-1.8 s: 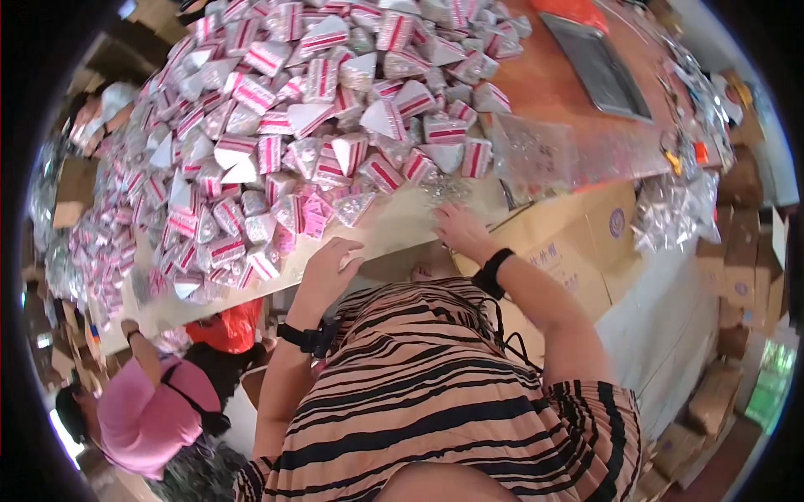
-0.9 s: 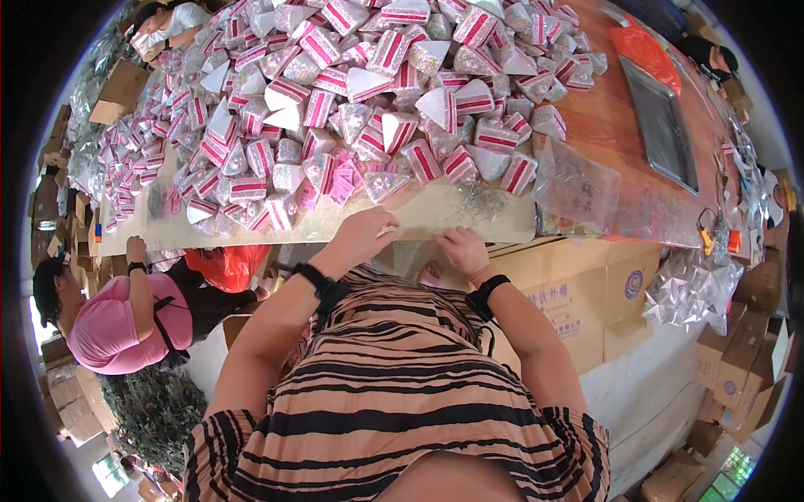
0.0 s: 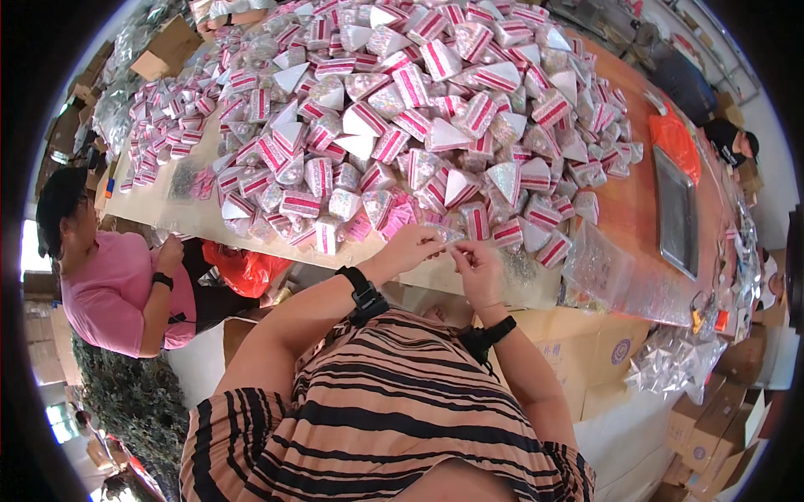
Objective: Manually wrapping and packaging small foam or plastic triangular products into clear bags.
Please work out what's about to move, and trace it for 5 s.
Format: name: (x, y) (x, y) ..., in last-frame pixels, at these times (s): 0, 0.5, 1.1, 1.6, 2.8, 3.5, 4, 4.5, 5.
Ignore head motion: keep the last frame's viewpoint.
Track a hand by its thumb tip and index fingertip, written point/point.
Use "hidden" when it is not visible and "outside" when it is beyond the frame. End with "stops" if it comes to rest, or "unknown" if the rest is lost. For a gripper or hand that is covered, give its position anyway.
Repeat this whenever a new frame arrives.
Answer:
small pink paper tag: hidden hidden hidden hidden (413, 191) (393, 181) (385, 180) (390, 182) (413, 200)
left hand: (443, 246)/(441, 250) (405, 206)/(405, 202) (399, 193)/(392, 192) (399, 184)/(397, 183) (403, 185)/(395, 185) (384, 180)/(388, 171) (375, 180)/(384, 172) (379, 180)/(384, 172) (402, 188)/(397, 187)
right hand: (457, 253)/(460, 252) (449, 240)/(451, 242) (420, 202)/(422, 203) (414, 183)/(414, 184) (434, 194)/(436, 194) (426, 190)/(428, 188) (428, 209)/(428, 208) (423, 188)/(425, 186) (423, 189)/(424, 189)

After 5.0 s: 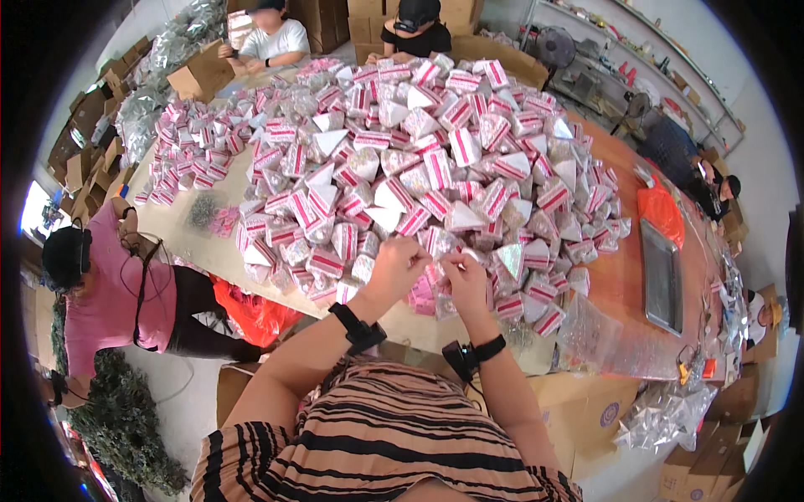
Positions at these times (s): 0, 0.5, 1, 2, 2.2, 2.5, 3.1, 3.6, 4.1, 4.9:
glittery cake-slice ornament with pink stripes: (445, 305) hidden hidden (457, 297) (457, 284) (451, 259) (408, 245) (410, 245) (414, 263) hidden
small pink paper tag: (435, 271) (443, 299) (453, 321) (468, 290) (471, 283) (476, 272) hidden hidden hidden hidden
left hand: (428, 260)/(423, 258) (433, 283)/(437, 275) (436, 303)/(437, 300) (448, 312)/(453, 290) (454, 297)/(453, 273) (450, 276)/(442, 240) (413, 260)/(401, 224) (409, 261)/(404, 225) (406, 270)/(411, 241) (330, 339)/(326, 320)
right hand: (443, 262)/(444, 262) (449, 280)/(448, 285) (451, 308)/(451, 312) (492, 333)/(493, 330) (492, 320)/(492, 317) (477, 283)/(476, 280) (426, 259)/(428, 257) (423, 259)/(430, 261) (426, 267)/(429, 265) (449, 311)/(449, 307)

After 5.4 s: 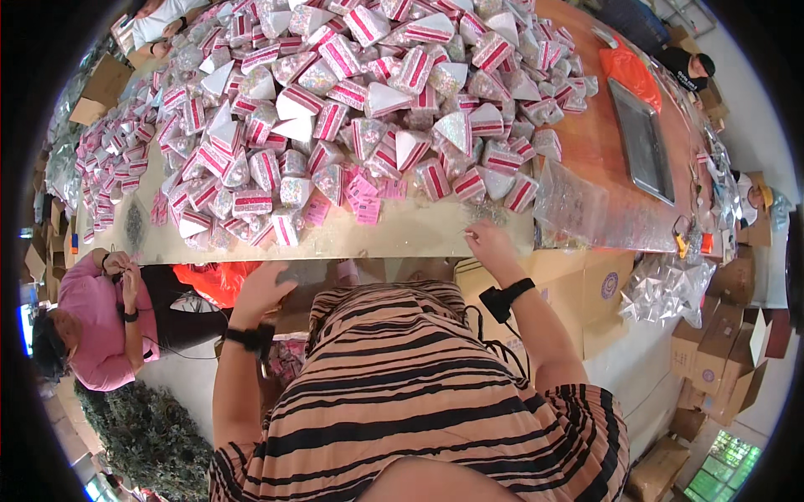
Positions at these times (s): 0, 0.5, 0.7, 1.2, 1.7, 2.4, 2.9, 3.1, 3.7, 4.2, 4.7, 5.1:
small pink paper tag: hidden hidden hidden (362, 197) (353, 202) (370, 187) (363, 183) (371, 172) (370, 195) (386, 201) (352, 210) (351, 202)
left hand: (290, 289)/(283, 273) (361, 235)/(352, 212) (371, 222)/(353, 200) (365, 213)/(354, 204) (359, 206)/(358, 205) (360, 176)/(371, 179) (360, 170)/(357, 169) (356, 167)/(352, 163) (362, 180)/(359, 181) (365, 188)/(367, 178) (349, 204)/(347, 199) (361, 188)/(363, 194)
right hand: (468, 236)/(469, 229) (452, 264)/(451, 252) (450, 267)/(446, 259) (447, 261)/(444, 255) (439, 223)/(442, 221) (391, 177)/(390, 169) (373, 174)/(374, 158) (382, 160)/(385, 145) (384, 183)/(373, 177) (387, 188)/(384, 191) (352, 205)/(353, 201) (368, 205)/(366, 201)

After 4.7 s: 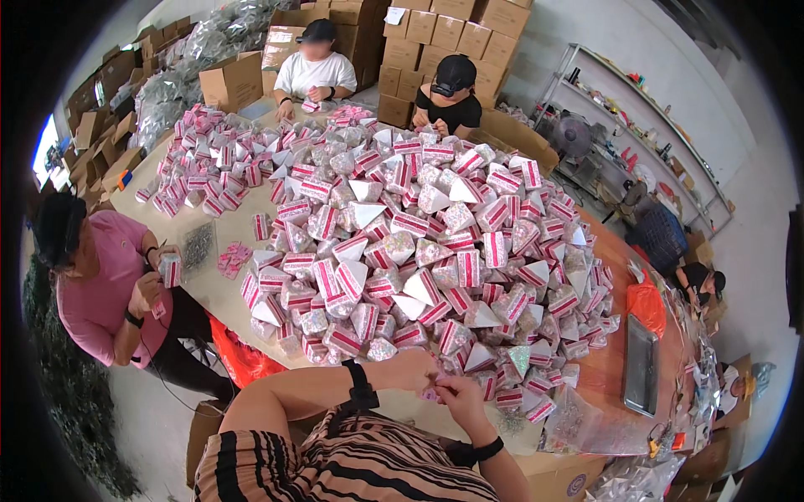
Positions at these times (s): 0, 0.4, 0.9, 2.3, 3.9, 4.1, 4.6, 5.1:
glittery cake-slice ornament with pink stripes: (511, 304) (511, 304) (515, 299) (492, 308) (477, 325) (463, 345) hidden hidden
small pink paper tag: (432, 392) (434, 386) (512, 402) (489, 357) (474, 370) hidden hidden hidden
left hand: (432, 386)/(429, 381) (445, 378)/(441, 382) (507, 327)/(514, 309) (470, 282)/(490, 304) (467, 298)/(475, 313) (449, 323)/(455, 325) (253, 430)/(232, 415) (410, 398)/(409, 388)
right hand: (436, 389)/(437, 386) (446, 393)/(446, 390) (508, 400)/(510, 399) (506, 337)/(506, 334) (481, 349)/(478, 349) (467, 363)/(468, 365) (503, 426)/(507, 420) (484, 423)/(487, 422)

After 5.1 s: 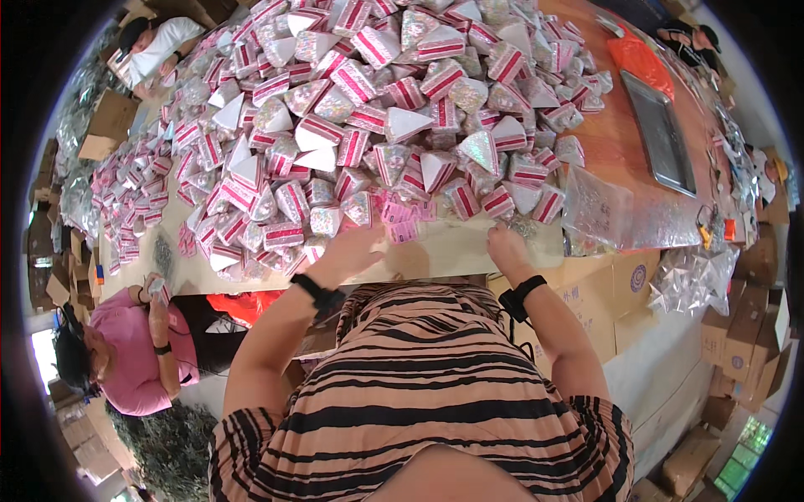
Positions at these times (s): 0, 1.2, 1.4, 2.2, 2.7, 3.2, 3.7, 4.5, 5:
glittery cake-slice ornament with pink stripes: (293, 261) (293, 261) (293, 261) (293, 261) (293, 261) (293, 261) (293, 261) (283, 266) (308, 239)
small pink paper tag: hidden (400, 231) (398, 227) (401, 204) (410, 218) (415, 231) (381, 253) (373, 214) (333, 223)
left hand: (379, 252)/(375, 241) (409, 225)/(406, 230) (396, 232)/(393, 230) (395, 207)/(391, 205) (403, 210)/(394, 211) (396, 226)/(402, 213) (384, 246)/(393, 248) (336, 251)/(317, 237) (310, 229)/(307, 222)
right hand: (488, 240)/(492, 237) (435, 226)/(435, 222) (426, 223)/(429, 221) (415, 202)/(418, 201) (418, 199)/(417, 204) (408, 219)/(407, 220) (400, 246)/(391, 242) (390, 230)/(388, 225) (339, 231)/(339, 225)

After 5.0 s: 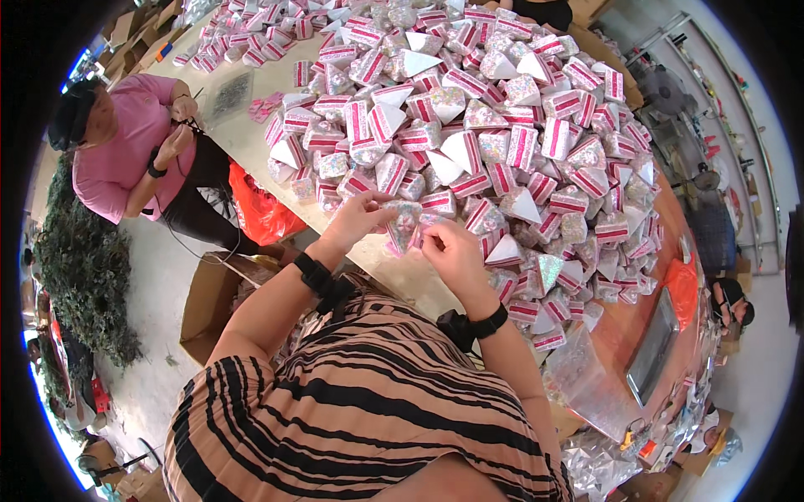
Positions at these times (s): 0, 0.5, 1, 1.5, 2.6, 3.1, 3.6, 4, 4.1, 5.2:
glittery cake-slice ornament with pink stripes: (402, 222) (410, 220) (410, 223) (411, 230) (420, 211) (419, 210) (419, 210) (419, 209) (421, 207) (425, 227)
small pink paper tag: (428, 230) (429, 238) (428, 241) (428, 245) (432, 246) (428, 249) (429, 246) (429, 245) (431, 243) (437, 260)
left hand: (394, 211)/(391, 201) (408, 213)/(397, 197) (415, 222)/(400, 199) (420, 226)/(404, 205) (424, 230)/(411, 192) (422, 229)/(410, 192) (421, 229)/(404, 196) (421, 226)/(403, 196) (422, 225)/(404, 195) (421, 224)/(415, 205)
right hand: (428, 239)/(431, 236) (435, 233)/(438, 229) (434, 238)/(441, 236) (434, 246)/(439, 245) (445, 244)/(449, 242) (446, 241)/(451, 240) (443, 240)/(448, 239) (446, 233)/(447, 236) (447, 233)/(448, 235) (439, 245)/(440, 244)

